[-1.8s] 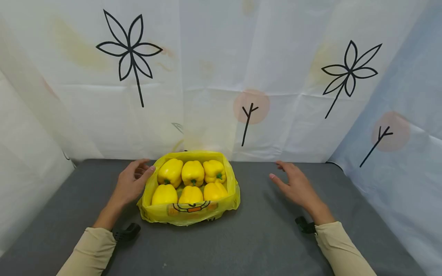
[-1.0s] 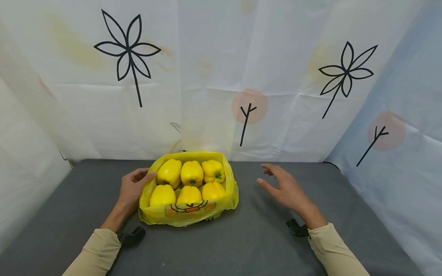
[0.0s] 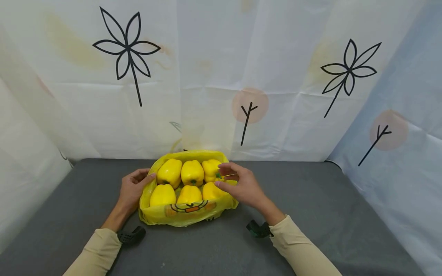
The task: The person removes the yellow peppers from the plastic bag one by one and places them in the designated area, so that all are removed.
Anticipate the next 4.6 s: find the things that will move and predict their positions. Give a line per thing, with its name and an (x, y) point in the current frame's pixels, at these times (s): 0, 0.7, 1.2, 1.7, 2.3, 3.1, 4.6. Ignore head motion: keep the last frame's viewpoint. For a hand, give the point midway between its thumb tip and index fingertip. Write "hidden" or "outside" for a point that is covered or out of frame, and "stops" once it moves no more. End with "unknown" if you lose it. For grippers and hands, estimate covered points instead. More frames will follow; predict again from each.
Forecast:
yellow bell pepper: (212, 192) (212, 192) (215, 196) (215, 192) (224, 176) (248, 165) (248, 172)
right hand: (216, 175) (213, 193) (211, 196) (212, 192) (224, 174) (250, 161) (250, 167)

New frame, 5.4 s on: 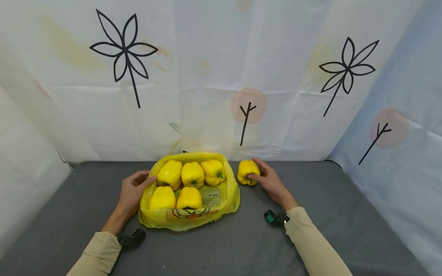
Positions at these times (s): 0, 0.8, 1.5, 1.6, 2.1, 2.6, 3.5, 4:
right hand: (250, 167) (252, 166) (256, 155) (253, 154) (224, 160) (197, 178) (182, 197) (183, 199)

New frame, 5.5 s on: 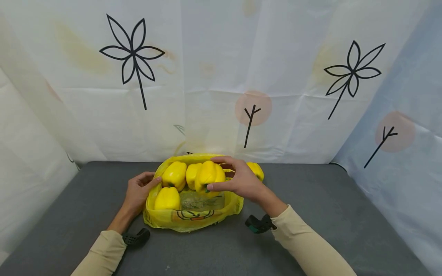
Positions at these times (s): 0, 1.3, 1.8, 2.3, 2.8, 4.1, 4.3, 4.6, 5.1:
yellow bell pepper: (209, 176) (265, 166) (277, 168) (275, 173) stops
right hand: (208, 174) (265, 162) (277, 163) (275, 169) (273, 170) (271, 168) (272, 167) (276, 162) (282, 158)

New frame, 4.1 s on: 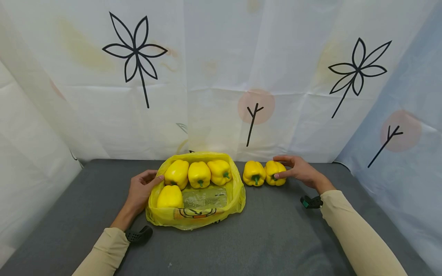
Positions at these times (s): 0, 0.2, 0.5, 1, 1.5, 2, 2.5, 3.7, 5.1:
right hand: (273, 167) (275, 166) (278, 161) (284, 157) (284, 158) (271, 161) (254, 161) (215, 163) (181, 182)

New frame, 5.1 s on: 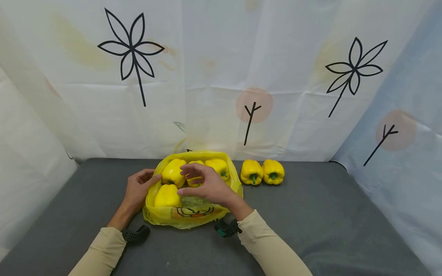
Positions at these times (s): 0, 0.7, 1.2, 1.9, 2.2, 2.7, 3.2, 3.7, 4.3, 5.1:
yellow bell pepper: (167, 196) (167, 196) (167, 197) (167, 200) (167, 200) (170, 193) (175, 183) (185, 173) (208, 171) (246, 169)
right hand: (178, 181) (172, 192) (171, 195) (169, 197) (168, 198) (171, 190) (179, 178) (189, 169) (212, 168) (250, 165)

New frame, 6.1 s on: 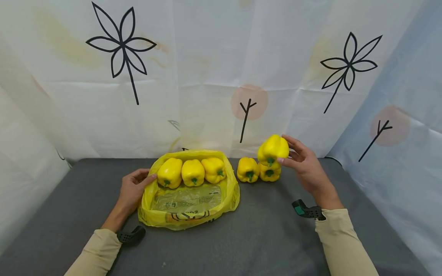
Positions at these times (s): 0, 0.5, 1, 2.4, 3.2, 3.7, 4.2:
yellow bell pepper: (274, 150) (290, 151) (298, 161) (291, 171) stops
right hand: (280, 147) (297, 146) (304, 154) (296, 163) (295, 163) (294, 162) (298, 160)

